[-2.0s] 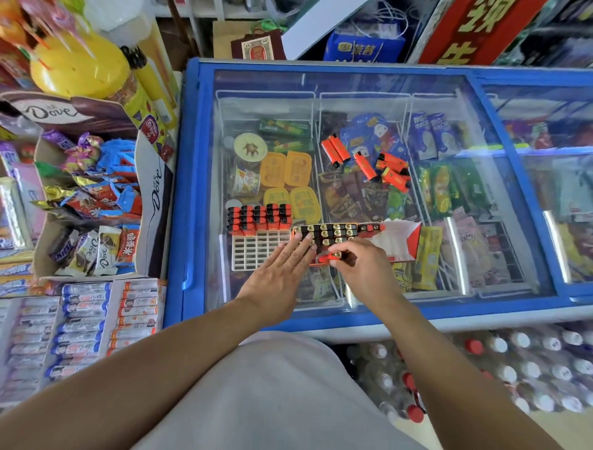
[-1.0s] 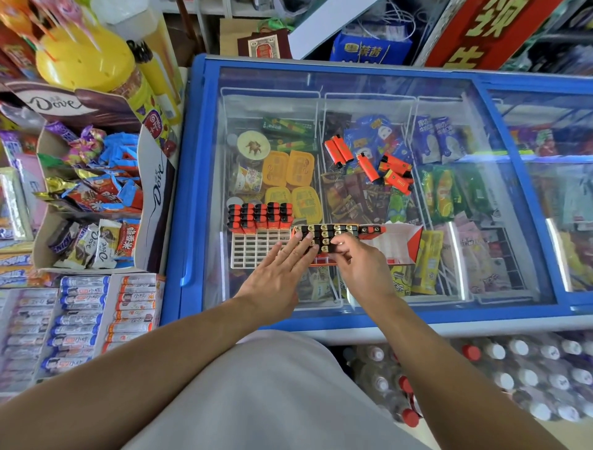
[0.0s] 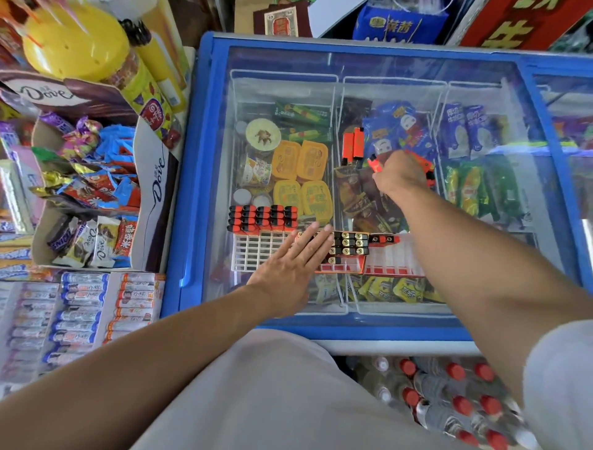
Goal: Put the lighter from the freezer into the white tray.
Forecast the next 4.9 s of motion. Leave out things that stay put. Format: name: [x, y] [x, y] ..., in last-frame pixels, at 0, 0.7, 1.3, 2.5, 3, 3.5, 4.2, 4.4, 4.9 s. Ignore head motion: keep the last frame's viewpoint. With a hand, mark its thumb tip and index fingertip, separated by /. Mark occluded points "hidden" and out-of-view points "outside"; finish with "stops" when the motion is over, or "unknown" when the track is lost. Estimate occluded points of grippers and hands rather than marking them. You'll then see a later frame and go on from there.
orange lighter with black top: [375, 164] [351, 266] [355, 262] hidden hidden hidden hidden hidden hidden
orange lighter with black top: [347, 148] [347, 148] [347, 148] [331, 166] [377, 189] [362, 263] [365, 264] [365, 262] [362, 260]
left hand: [309, 283]/[324, 232] [309, 294]/[333, 250] [299, 298]/[329, 252] [316, 282]/[337, 232] [317, 284]/[338, 233] [316, 297]/[343, 252] stops
right hand: [384, 172]/[391, 173] [346, 268]/[353, 261] [348, 266]/[355, 255] [344, 175]/[344, 166] [384, 198]/[389, 191] [359, 266]/[363, 256] [361, 265]/[368, 255] [358, 264]/[370, 257] [365, 253]/[373, 243]

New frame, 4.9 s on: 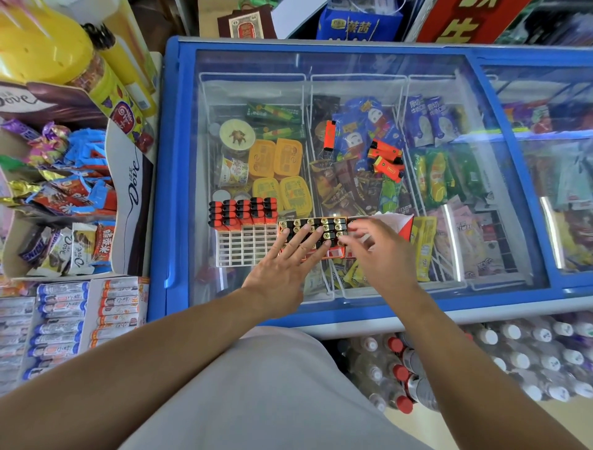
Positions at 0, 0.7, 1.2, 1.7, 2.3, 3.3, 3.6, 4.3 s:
orange lighter with black top: [329, 135] [330, 129] [320, 202] [294, 254] [298, 247] hidden hidden hidden
orange lighter with black top: [382, 155] [382, 155] [382, 155] [382, 155] [382, 155] [376, 154] [397, 208] [389, 220]
left hand: [303, 282]/[323, 234] [277, 273]/[283, 222] [279, 275]/[282, 224] [277, 292]/[277, 241] [286, 276]/[294, 224] [308, 264]/[311, 207] [321, 267]/[329, 211] [339, 263]/[356, 213]
right hand: [344, 234]/[350, 224] [319, 141]/[335, 149] [303, 207]/[308, 208] [292, 257]/[294, 245] [321, 217]/[321, 209] [376, 163]/[382, 150] [382, 217]/[394, 206] [382, 229]/[385, 221]

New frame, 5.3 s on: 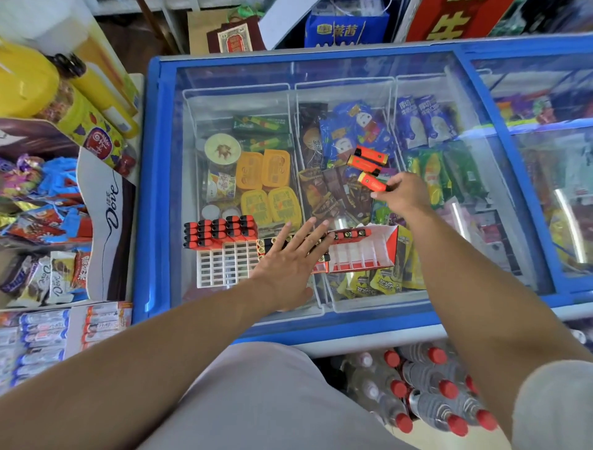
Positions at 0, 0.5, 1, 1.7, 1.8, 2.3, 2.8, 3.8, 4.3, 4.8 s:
orange lighter with black top: [373, 183] [346, 246] [337, 244] hidden hidden hidden hidden hidden hidden hidden
orange lighter with black top: [363, 165] [363, 165] [363, 165] [358, 172] [361, 172] [363, 240] [352, 238] [349, 240] hidden hidden
orange lighter with black top: [372, 155] [372, 155] [372, 155] [372, 155] [372, 155] [372, 155] [372, 155] [367, 152] [385, 232] [367, 238]
left hand: [316, 282]/[328, 228] [314, 283]/[325, 226] [314, 285]/[328, 228] [312, 285]/[335, 234] [312, 286]/[334, 234] [313, 288]/[328, 230] [315, 287]/[329, 230] [313, 286]/[333, 232] [313, 286]/[331, 232] [299, 287]/[308, 236]
right hand: [373, 192]/[386, 185] [348, 251]/[349, 243] [342, 236]/[347, 225] [365, 180]/[367, 176] [370, 179]/[370, 175] [362, 246]/[375, 237] [349, 245]/[351, 230] [366, 167]/[377, 159] [375, 241]/[378, 236] [363, 249]/[362, 235]

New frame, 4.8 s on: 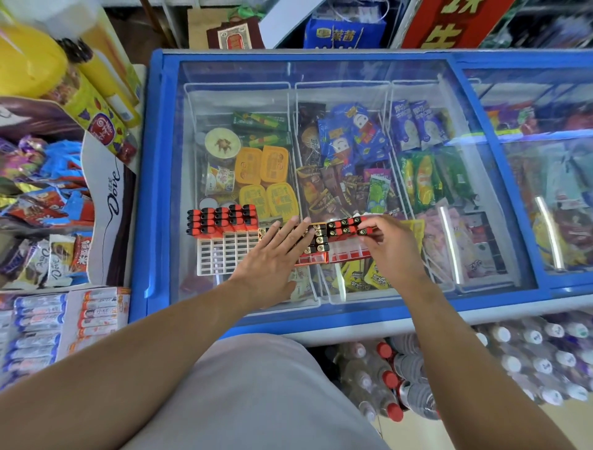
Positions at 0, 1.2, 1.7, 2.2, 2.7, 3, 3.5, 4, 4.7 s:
red paper box of gold-topped lighters: [296, 245] [296, 245] [296, 245] [296, 245] [296, 245] [296, 245] [287, 244] [290, 222] [301, 219]
red and white paper box with open flap: [356, 238] [356, 238] [356, 238] [358, 239] [353, 219] [353, 218] [367, 216] stops
left hand: [299, 276]/[309, 225] [289, 283]/[301, 229] [290, 285]/[301, 230] [290, 284]/[301, 230] [289, 282]/[301, 229] [290, 282]/[300, 230] [285, 262]/[275, 219] [285, 233]/[274, 197] [208, 246]/[192, 214]
right hand: [360, 240]/[360, 227] [364, 236]/[364, 224] [369, 235]/[367, 230] [362, 242]/[360, 206] [347, 221]/[349, 199] [337, 216]/[339, 193] [295, 260]/[293, 225] [294, 231]/[293, 201] [243, 231]/[237, 212]

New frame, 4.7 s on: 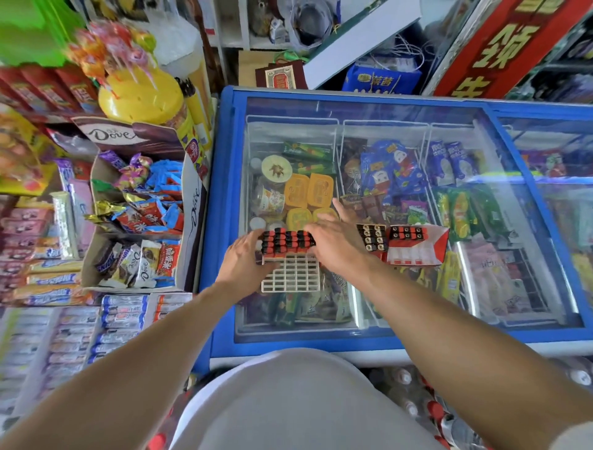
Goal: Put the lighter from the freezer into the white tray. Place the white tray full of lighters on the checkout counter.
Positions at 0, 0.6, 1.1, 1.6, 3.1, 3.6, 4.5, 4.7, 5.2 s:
white grid tray of lighters: [289, 261] [275, 306] [278, 308] [274, 341] outside outside outside outside outside
left hand: [278, 260]/[264, 230] [269, 316]/[257, 264] [282, 306]/[266, 266] [263, 350]/[257, 329] outside outside outside outside outside
right hand: [311, 249]/[305, 232] [299, 314]/[323, 283] [301, 331]/[308, 323] [306, 370]/[307, 345] outside outside outside outside outside

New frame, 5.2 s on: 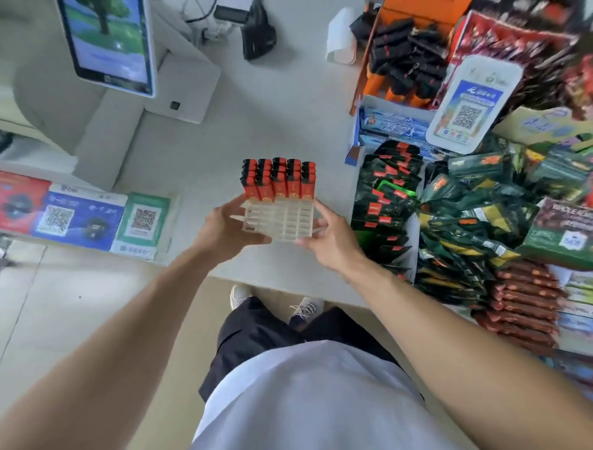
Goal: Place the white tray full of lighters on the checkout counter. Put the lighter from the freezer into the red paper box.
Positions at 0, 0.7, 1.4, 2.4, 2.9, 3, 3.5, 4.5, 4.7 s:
white grid tray of lighters: [279, 199] [300, 122] [312, 98] [329, 75] [331, 72] [331, 71] [329, 74] [329, 74] hidden
left hand: [268, 240]/[259, 188] [282, 152]/[284, 122] [298, 155]/[287, 114] [306, 127]/[304, 98] [310, 122]/[310, 93] [310, 123]/[309, 92] [313, 110]/[308, 85] [585, 424]/[591, 383] outside
right hand: [297, 243]/[311, 196] [306, 159]/[312, 135] [309, 160]/[321, 127] [322, 117]/[343, 112] [324, 116]/[344, 108] [325, 117]/[344, 108] [319, 110]/[341, 104] outside outside

